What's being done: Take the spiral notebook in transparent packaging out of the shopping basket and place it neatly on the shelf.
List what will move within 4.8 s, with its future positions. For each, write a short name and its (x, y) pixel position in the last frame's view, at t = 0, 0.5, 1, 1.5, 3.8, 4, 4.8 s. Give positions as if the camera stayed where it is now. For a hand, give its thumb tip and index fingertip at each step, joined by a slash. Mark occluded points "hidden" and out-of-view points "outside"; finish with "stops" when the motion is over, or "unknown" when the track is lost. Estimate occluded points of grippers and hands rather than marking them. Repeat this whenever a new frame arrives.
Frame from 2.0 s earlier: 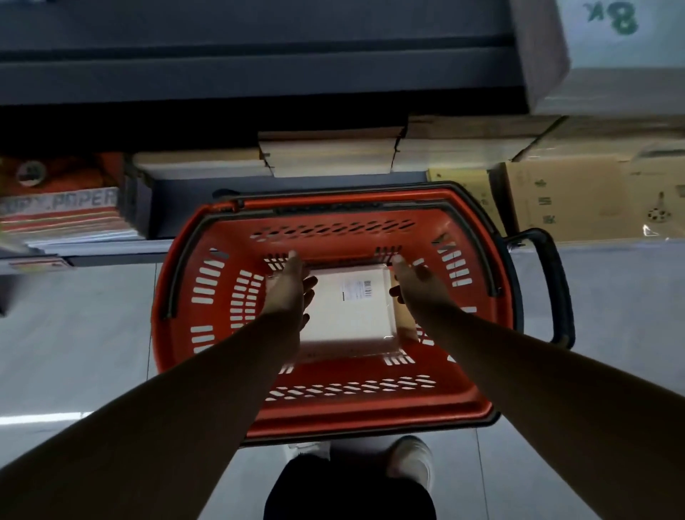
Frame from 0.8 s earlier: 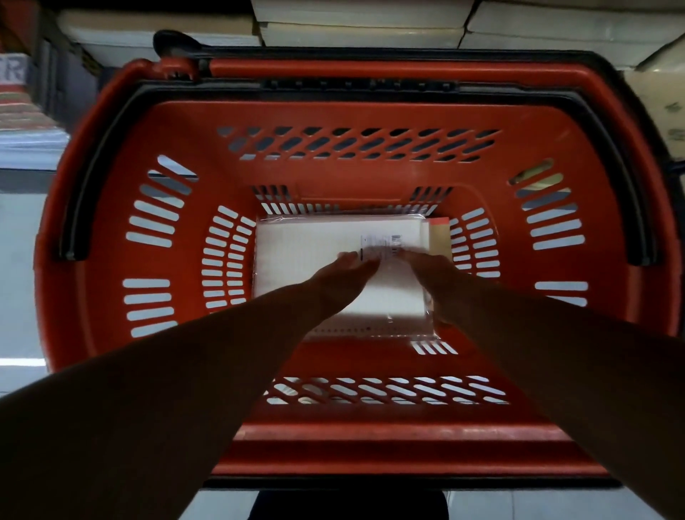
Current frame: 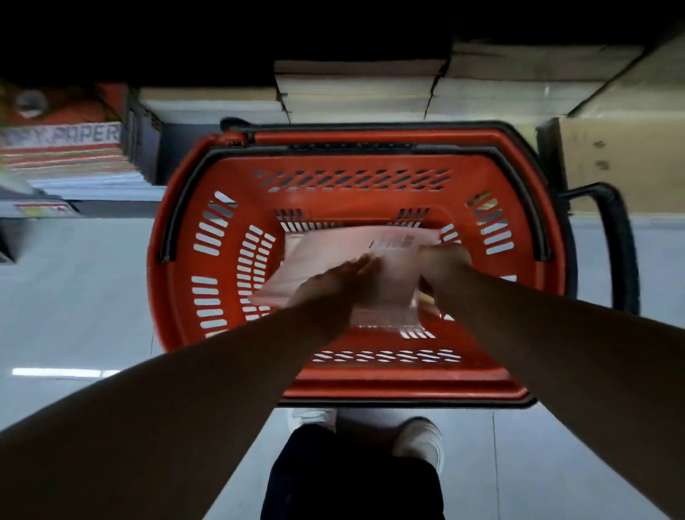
white spiral notebook in clear wrap: (353, 273) (408, 244) hidden hidden hidden hidden hidden
left hand: (366, 299)/(378, 251) (354, 226)/(357, 218) (433, 86)/(417, 64) unknown
right hand: (416, 253)/(411, 256) (464, 239)/(450, 238) (593, 184)/(581, 172) unknown

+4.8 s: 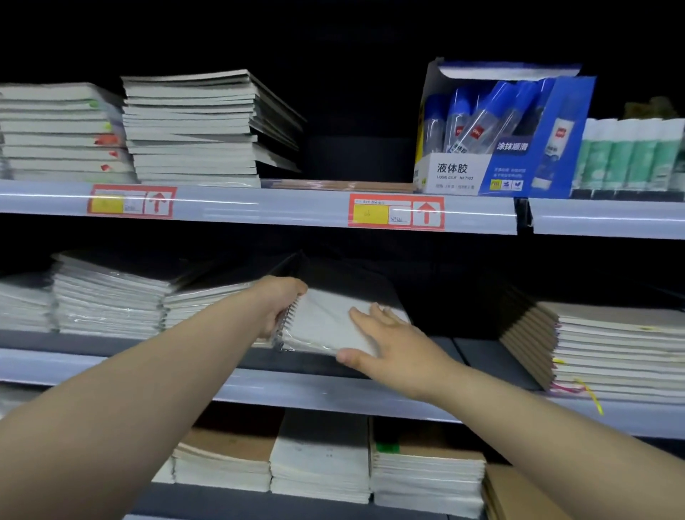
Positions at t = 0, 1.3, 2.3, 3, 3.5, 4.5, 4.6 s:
white spiral notebook in clear wrap: (342, 309) (340, 289) (343, 294) (343, 294) (343, 294) hidden hidden
left hand: (307, 292)/(308, 302) (319, 295)/(320, 294) (272, 281)/(293, 272) (188, 405)/(234, 406) outside outside outside
right hand: (335, 351)/(349, 305) (341, 306)/(353, 308) (325, 330)/(348, 298) (308, 488)/(341, 424) outside outside outside

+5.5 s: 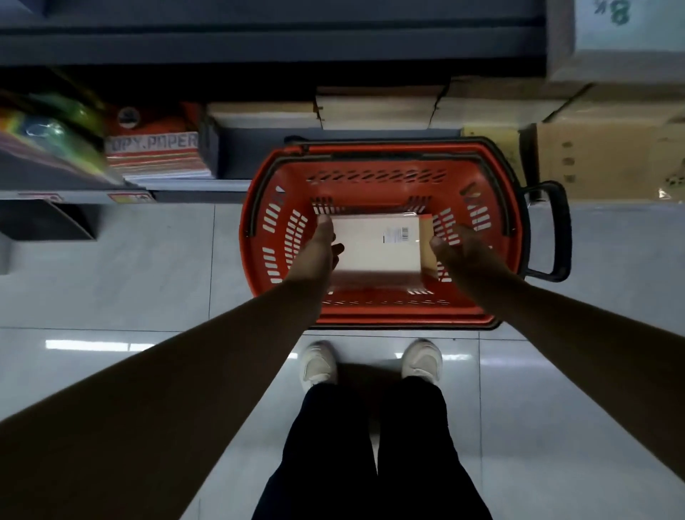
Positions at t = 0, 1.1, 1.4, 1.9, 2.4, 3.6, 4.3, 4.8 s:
white spiral notebook in clear wrap: (372, 250) (372, 250) (372, 250) (370, 246) (371, 245) (451, 200) hidden hidden
left hand: (327, 217)/(336, 232) (357, 245)/(358, 259) (358, 248)/(357, 262) (360, 248)/(358, 259) (380, 263)/(369, 262) (382, 150)/(374, 192) outside/(377, 108) unknown
right hand: (428, 238)/(435, 230) (422, 248)/(421, 258) (415, 248)/(421, 255) (414, 247)/(424, 254) (412, 250)/(411, 255) (490, 207)/(470, 221) outside/(644, 222) unknown

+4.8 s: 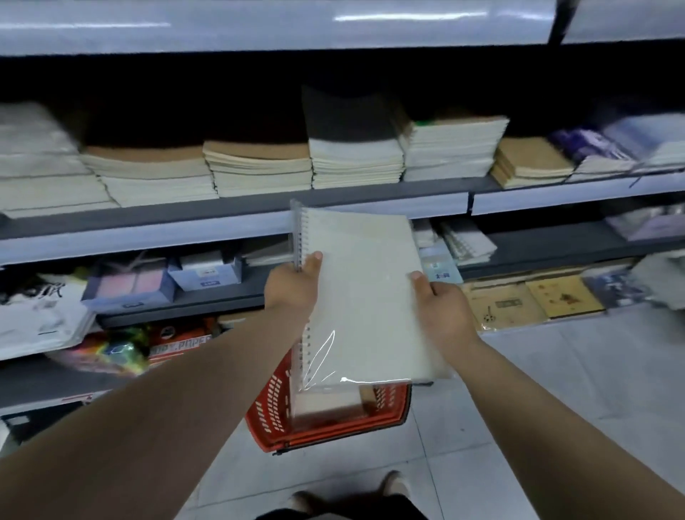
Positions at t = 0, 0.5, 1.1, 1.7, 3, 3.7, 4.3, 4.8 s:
white spiral notebook in clear wrap: (362, 298) (406, 243) (450, 170) (491, 64) outside outside outside outside
left hand: (313, 248)/(312, 279) (344, 181)/(342, 217) (378, 91)/(373, 142) outside/(413, 21) outside outside outside outside
right hand: (417, 272)/(429, 309) (474, 206)/(468, 251) (538, 117)/(550, 170) outside/(584, 57) outside outside outside outside

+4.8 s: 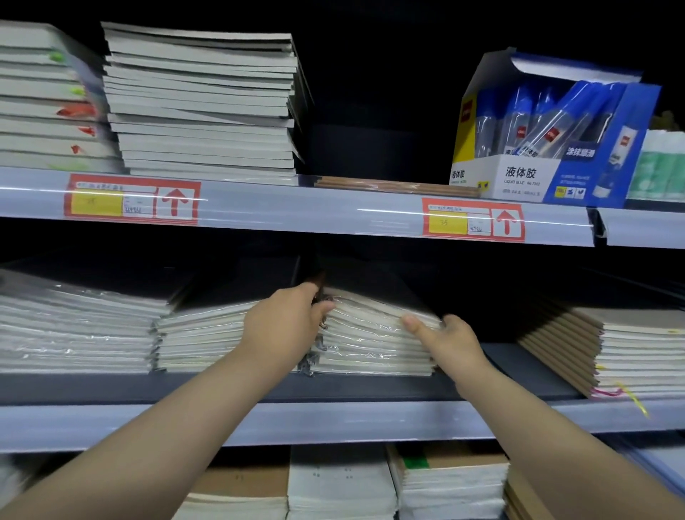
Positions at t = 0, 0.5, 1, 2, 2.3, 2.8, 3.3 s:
left hand: (332, 294)/(312, 301) (312, 307)/(311, 328) (319, 339)/(305, 299) (329, 342)/(317, 331) (326, 330)/(323, 327) (323, 344)/(328, 317) (300, 368)/(299, 384)
right hand: (402, 313)/(441, 314) (415, 300)/(426, 314) (466, 299)/(420, 321) (441, 298)/(425, 318) (455, 299)/(420, 318) (452, 298)/(421, 320) (456, 300)/(422, 327)

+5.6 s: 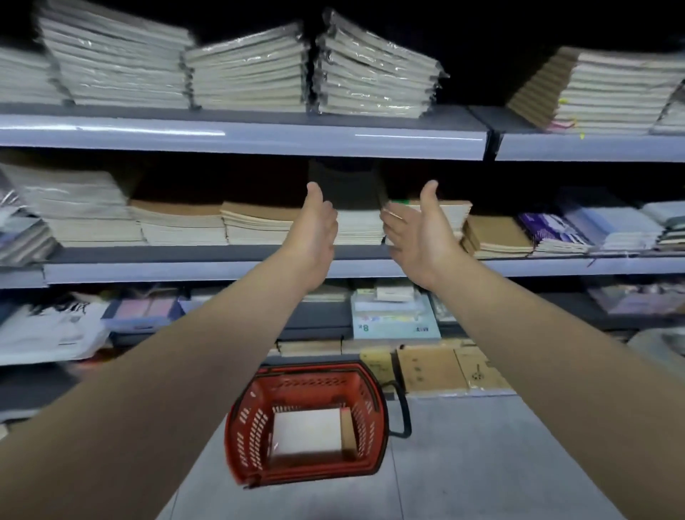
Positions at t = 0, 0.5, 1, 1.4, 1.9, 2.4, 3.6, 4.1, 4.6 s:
white spiral notebook in clear wrap: (306, 435) (306, 435) (306, 435) (306, 435) (306, 435) (306, 435) (306, 438) (309, 427) (317, 424)
right hand: (426, 181)/(386, 208) (371, 275)/(356, 294) (368, 319)/(358, 337) (363, 331)/(355, 353) (340, 352)/(332, 370) (335, 388)/(331, 405) (337, 421)/(340, 431) (335, 417)/(340, 418) (346, 421)/(347, 421)

